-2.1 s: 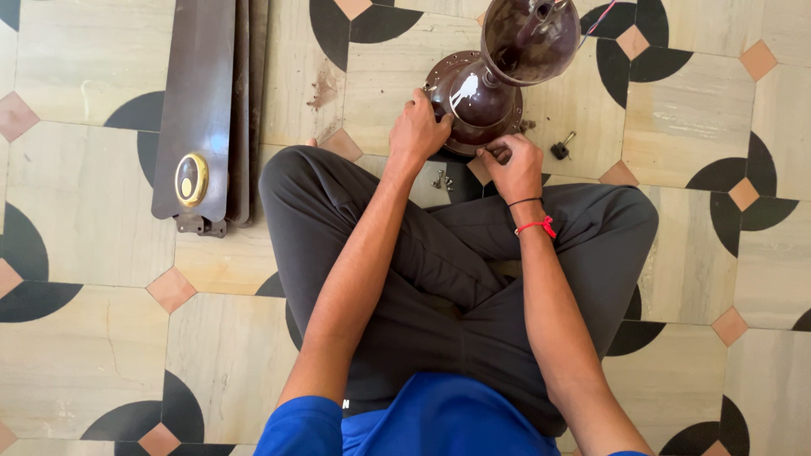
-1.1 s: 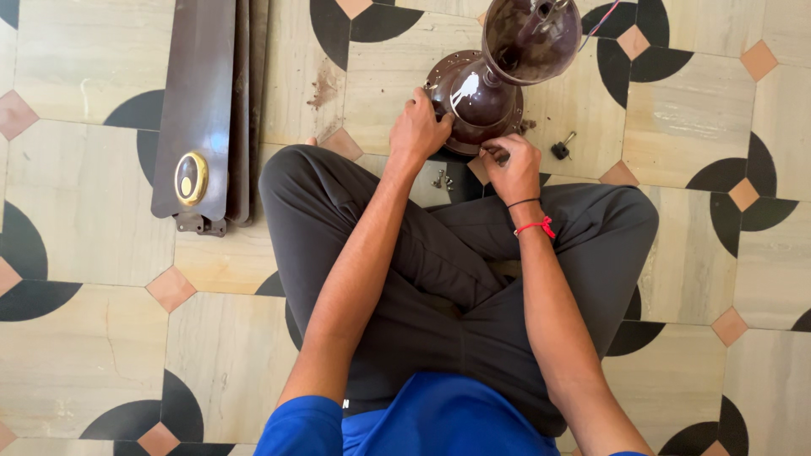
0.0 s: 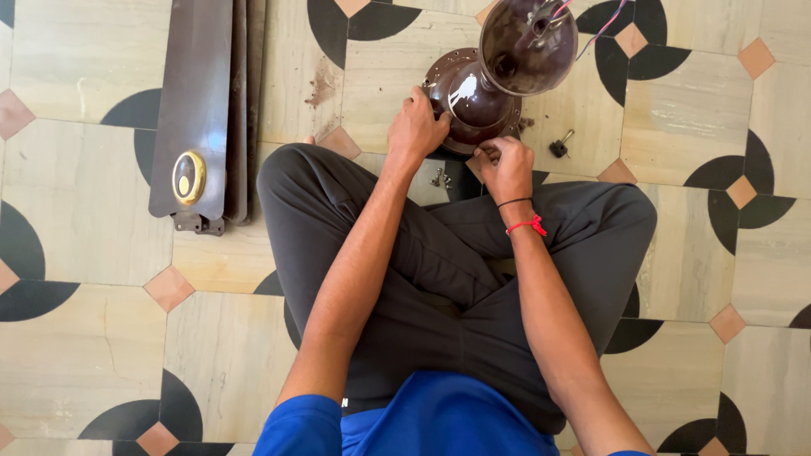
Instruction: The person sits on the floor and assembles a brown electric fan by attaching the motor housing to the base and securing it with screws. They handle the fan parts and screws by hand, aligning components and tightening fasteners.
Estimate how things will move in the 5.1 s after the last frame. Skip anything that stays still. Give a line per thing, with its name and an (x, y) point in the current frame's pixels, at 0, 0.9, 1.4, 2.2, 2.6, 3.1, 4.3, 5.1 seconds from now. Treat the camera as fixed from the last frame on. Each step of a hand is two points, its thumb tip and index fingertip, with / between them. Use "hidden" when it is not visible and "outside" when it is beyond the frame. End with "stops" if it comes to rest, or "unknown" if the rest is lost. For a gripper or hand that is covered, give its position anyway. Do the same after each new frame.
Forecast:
left hand: (448, 114)/(420, 97) (449, 114)/(425, 105) (448, 114)/(425, 106) (447, 113)/(426, 109) (440, 106)/(425, 106) (427, 100)/(423, 104) (429, 86)/(428, 95) (428, 88)/(428, 99)

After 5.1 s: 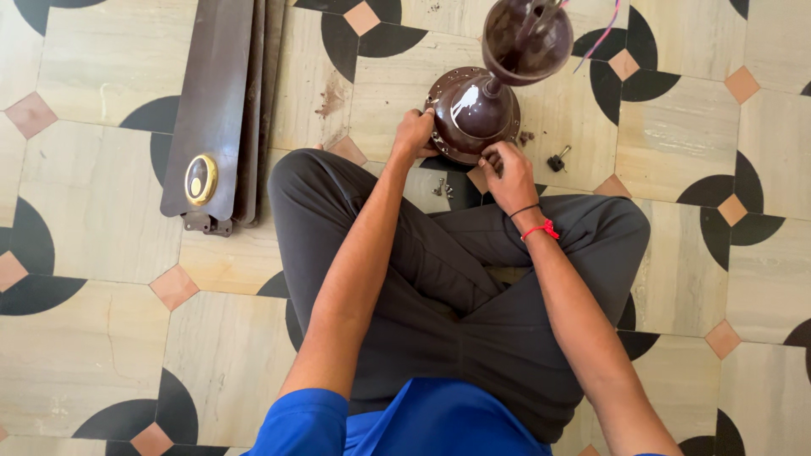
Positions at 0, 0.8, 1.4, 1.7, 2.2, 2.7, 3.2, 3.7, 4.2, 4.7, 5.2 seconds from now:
left hand: (430, 109)/(430, 120) (430, 108)/(429, 118) (430, 107)/(428, 117) (429, 106)/(427, 115) (429, 106)/(427, 116) (429, 106)/(427, 116) (424, 97)/(413, 102) (424, 109)/(417, 111) (437, 139)/(432, 156) (436, 127)/(410, 125) (425, 127)/(413, 128)
right hand: (482, 162)/(486, 156) (485, 160)/(490, 158) (483, 159)/(492, 160) (481, 155)/(490, 158) (481, 158)/(484, 150) (482, 160)/(486, 151) (482, 157)/(493, 167) (477, 166)/(495, 164) (490, 161)/(518, 139) (477, 163)/(482, 170) (481, 161)/(481, 169)

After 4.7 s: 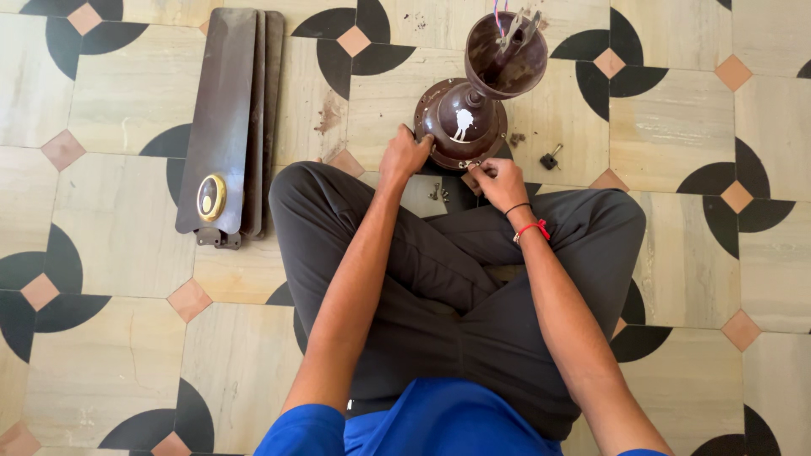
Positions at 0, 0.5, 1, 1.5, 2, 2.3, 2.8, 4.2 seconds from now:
left hand: (430, 136)/(408, 138) (421, 139)/(412, 141) (441, 159)/(429, 172) (424, 139)/(407, 137) (425, 139)/(413, 146) (424, 136)/(415, 142) (389, 126)/(386, 129) (408, 135)/(396, 136)
right hand: (472, 166)/(478, 173) (476, 164)/(477, 172) (489, 155)/(496, 157) (473, 161)/(476, 174) stops

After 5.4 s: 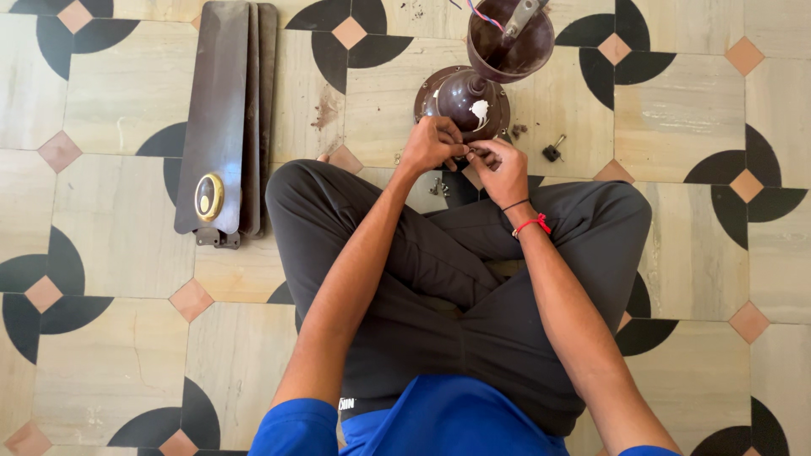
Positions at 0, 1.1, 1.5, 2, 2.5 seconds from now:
left hand: (465, 149)/(457, 143) (435, 124)/(428, 120) (433, 122)/(426, 126) (426, 127)/(407, 120) (423, 133)/(414, 140)
right hand: (469, 154)/(470, 146) (485, 149)/(487, 151) (476, 156)/(476, 157) stops

